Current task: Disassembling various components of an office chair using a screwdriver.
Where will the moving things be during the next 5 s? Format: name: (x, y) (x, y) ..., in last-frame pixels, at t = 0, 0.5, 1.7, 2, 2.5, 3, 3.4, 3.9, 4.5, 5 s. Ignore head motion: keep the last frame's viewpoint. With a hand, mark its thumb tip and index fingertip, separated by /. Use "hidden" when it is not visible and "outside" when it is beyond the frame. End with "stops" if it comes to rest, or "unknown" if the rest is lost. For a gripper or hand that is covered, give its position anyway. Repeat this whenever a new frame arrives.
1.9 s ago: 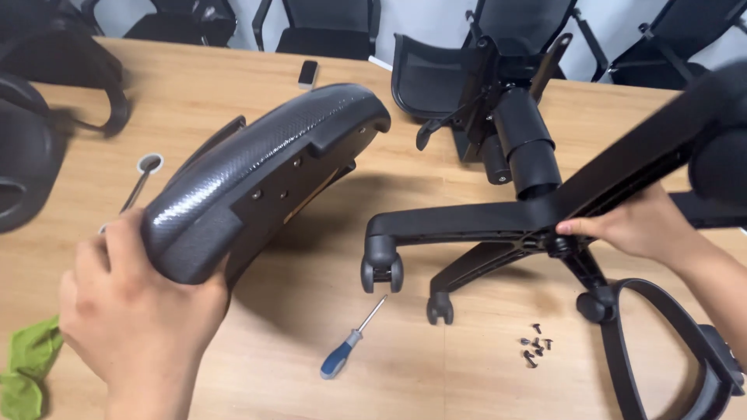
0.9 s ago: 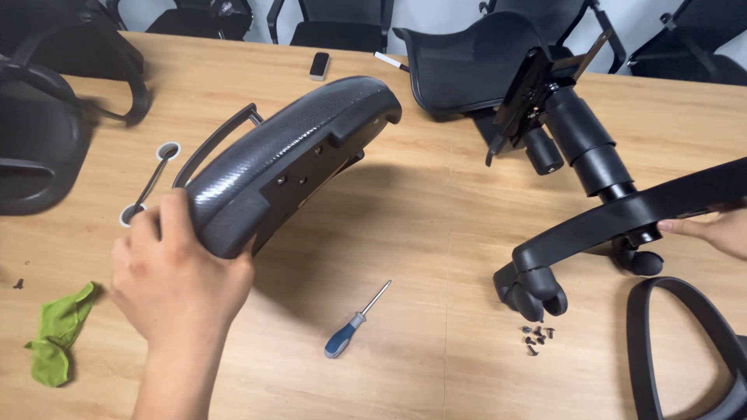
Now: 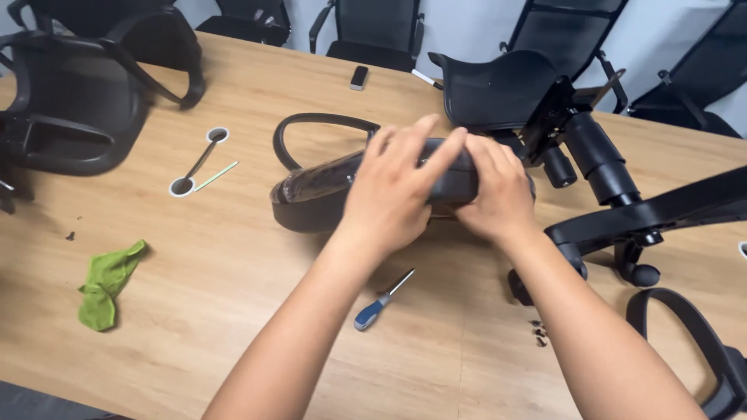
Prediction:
black chair seat with armrest: (391, 184) (421, 170) (424, 168) (425, 176) (420, 180) (419, 186) (424, 183) (422, 189) (423, 182) (429, 183)
blue-handled screwdriver: (384, 300) (384, 300) (384, 300) (386, 311) (381, 338) (383, 306) (388, 296) (384, 298) (395, 291) (399, 288)
left hand: (416, 195)/(450, 130) (362, 221)/(347, 151) (397, 178)/(346, 132) (387, 201)/(346, 141) (358, 223)/(319, 181) (341, 253)/(324, 205) (351, 254)/(330, 207) (353, 250)/(331, 214) (355, 248)/(334, 214) (359, 251)/(340, 215)
right hand: (454, 195)/(461, 137) (476, 171)/(501, 104) (368, 306)/(371, 286) (357, 327)/(369, 320) (380, 362)/(376, 353) (398, 340)/(385, 321) (404, 317)/(390, 314) (402, 314)/(389, 320) (424, 307)/(391, 306) (429, 299)/(395, 300)

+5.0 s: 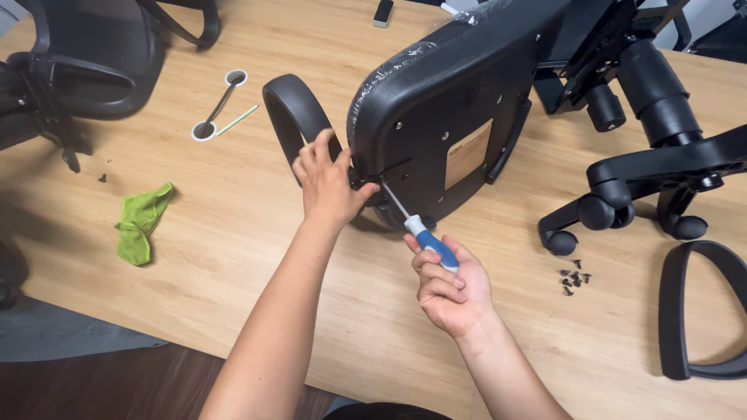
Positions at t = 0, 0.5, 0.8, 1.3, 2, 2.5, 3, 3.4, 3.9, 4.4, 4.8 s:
black chair seat with armrest: (449, 114) (448, 114) (450, 113) (443, 108) (443, 108) (427, 78) (412, 91) (418, 136) (426, 151) stops
blue-handled screwdriver: (416, 226) (408, 234) (409, 221) (415, 227) (384, 203) (373, 211) (365, 211) (345, 147) (373, 218) (426, 130) (415, 133)
left hand: (374, 189)/(354, 152) (377, 198)/(362, 143) (373, 186)/(352, 141) (396, 187)/(400, 196) (379, 157)/(389, 162) (356, 157)/(366, 161) (379, 147)/(368, 143) (357, 164)/(347, 155) (365, 147)/(381, 167) (385, 154)/(391, 143) (408, 176)/(414, 168)
right hand: (446, 237)/(410, 237) (409, 254)/(409, 259) (424, 249)/(430, 233) (418, 256)/(438, 228) (405, 247)/(432, 201) (390, 189)/(407, 152) (410, 183)/(418, 163) (432, 229)/(438, 206) (393, 228)/(403, 204) (453, 100)/(468, 83) (413, 112)/(431, 67)

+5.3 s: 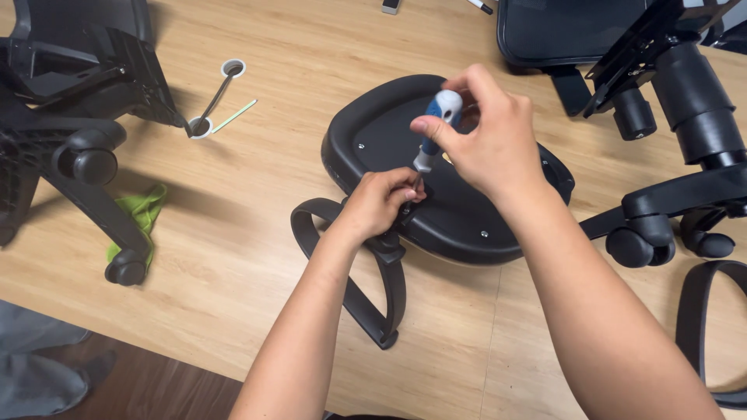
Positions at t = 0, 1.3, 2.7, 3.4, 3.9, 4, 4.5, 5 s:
blue-handled screwdriver: (426, 154) (428, 164) (424, 172) (413, 175) (412, 174) (415, 175) (415, 180) (426, 140)
left hand: (414, 191)/(417, 186) (421, 201)/(419, 193) (411, 194)/(417, 189) (415, 194)/(427, 182) (422, 204)/(407, 196) (424, 205)/(406, 195) (421, 202)/(411, 185) (424, 164)/(430, 157)
right hand: (416, 128)/(455, 96) (426, 130)/(466, 110) (417, 142)/(453, 141) (437, 167)/(434, 164) (425, 178)/(414, 168) (404, 168)/(416, 156) (403, 154)/(428, 135) (433, 122)/(424, 88)

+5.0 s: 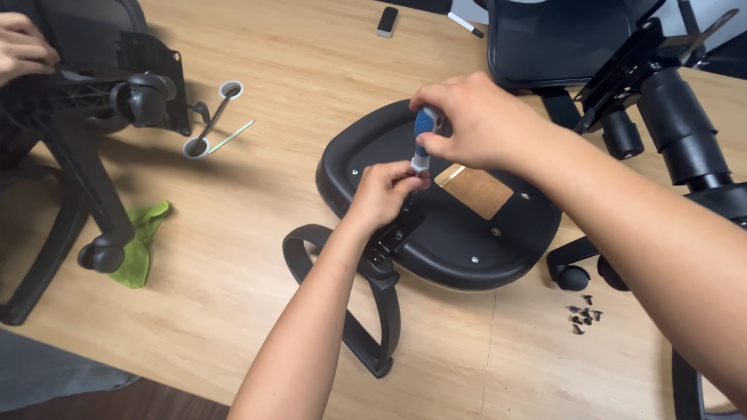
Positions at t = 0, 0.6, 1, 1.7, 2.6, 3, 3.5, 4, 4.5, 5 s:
blue-handled screwdriver: (420, 157) (425, 161) (426, 164) (429, 167) (426, 166) (414, 167) (405, 165) (383, 172) (381, 173) (388, 174)
left hand: (420, 180)/(425, 173) (418, 179)/(429, 177) (422, 184)/(428, 180) (424, 187)/(431, 179) (423, 188)/(429, 184) (426, 195)/(414, 180) (411, 187)/(403, 177) (387, 193)/(387, 190) (383, 193)/(390, 188) (389, 197)/(383, 193)
right hand: (427, 141)/(418, 108) (415, 138)/(442, 114) (431, 156)/(425, 131) (437, 155)/(429, 142) (414, 170)/(401, 113) (397, 152)/(414, 126) (388, 147)/(396, 133) (361, 150)/(384, 131) (399, 160)/(378, 160) (366, 174)/(372, 119)

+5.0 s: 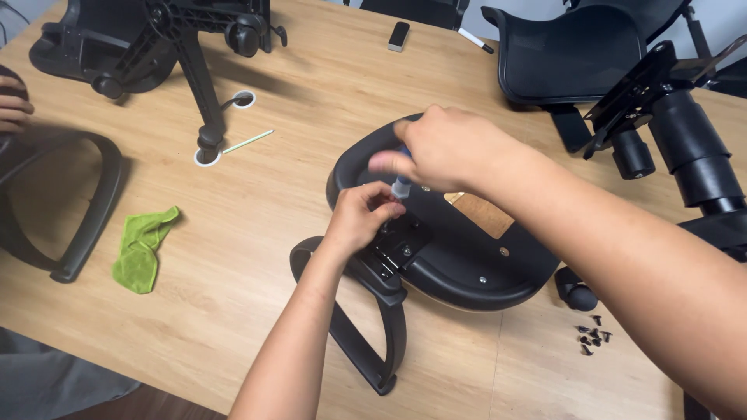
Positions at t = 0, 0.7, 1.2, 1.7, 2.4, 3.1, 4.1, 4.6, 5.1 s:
blue-handled screwdriver: (402, 186) (403, 181) (395, 186) (393, 183) (396, 189) (424, 147) (421, 219) (413, 224) (479, 228)
left hand: (401, 208)/(395, 204) (400, 202)/(407, 197) (389, 202)/(400, 198) (397, 208)/(392, 202) (406, 211)/(392, 201) (407, 242)/(391, 219) (396, 189)/(410, 156) (415, 155)/(421, 148) (422, 158)/(419, 155)
right hand: (382, 185)/(390, 131) (380, 144)/(401, 129) (383, 165)/(420, 142) (400, 189)/(385, 161) (376, 168)/(410, 148) (405, 174)/(404, 128) (405, 228)/(413, 214) (418, 232)/(414, 221) (414, 231)/(422, 224)

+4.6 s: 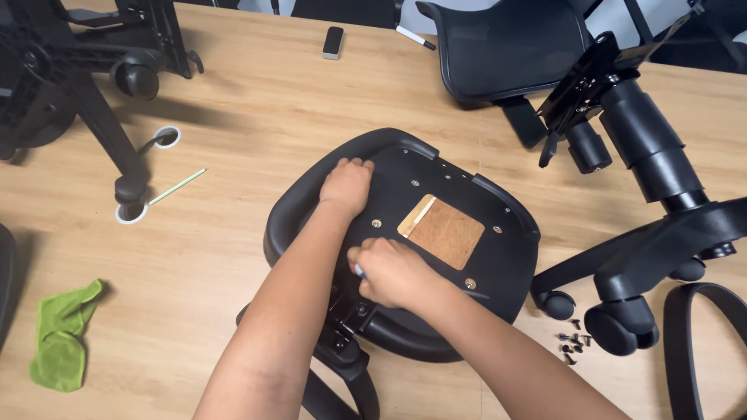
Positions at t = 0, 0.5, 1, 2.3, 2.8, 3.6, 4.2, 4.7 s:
blue-handled screwdriver: (362, 271) (436, 264) (363, 275) (440, 185) (429, 189) (409, 196) (545, 401) (558, 400)
left hand: (360, 181)/(366, 171) (368, 182)/(365, 178) (355, 211)/(359, 203) (371, 321)/(369, 311) (373, 307)/(375, 307) (368, 307)/(366, 297) (368, 287)/(358, 279) (368, 287)/(358, 283)
right hand: (369, 280)/(363, 267) (364, 279)/(372, 268) (364, 283)/(353, 270) (417, 191)/(429, 186) (424, 160)/(432, 158) (399, 202)/(405, 201) (529, 329)/(530, 332) (541, 351)/(553, 347)

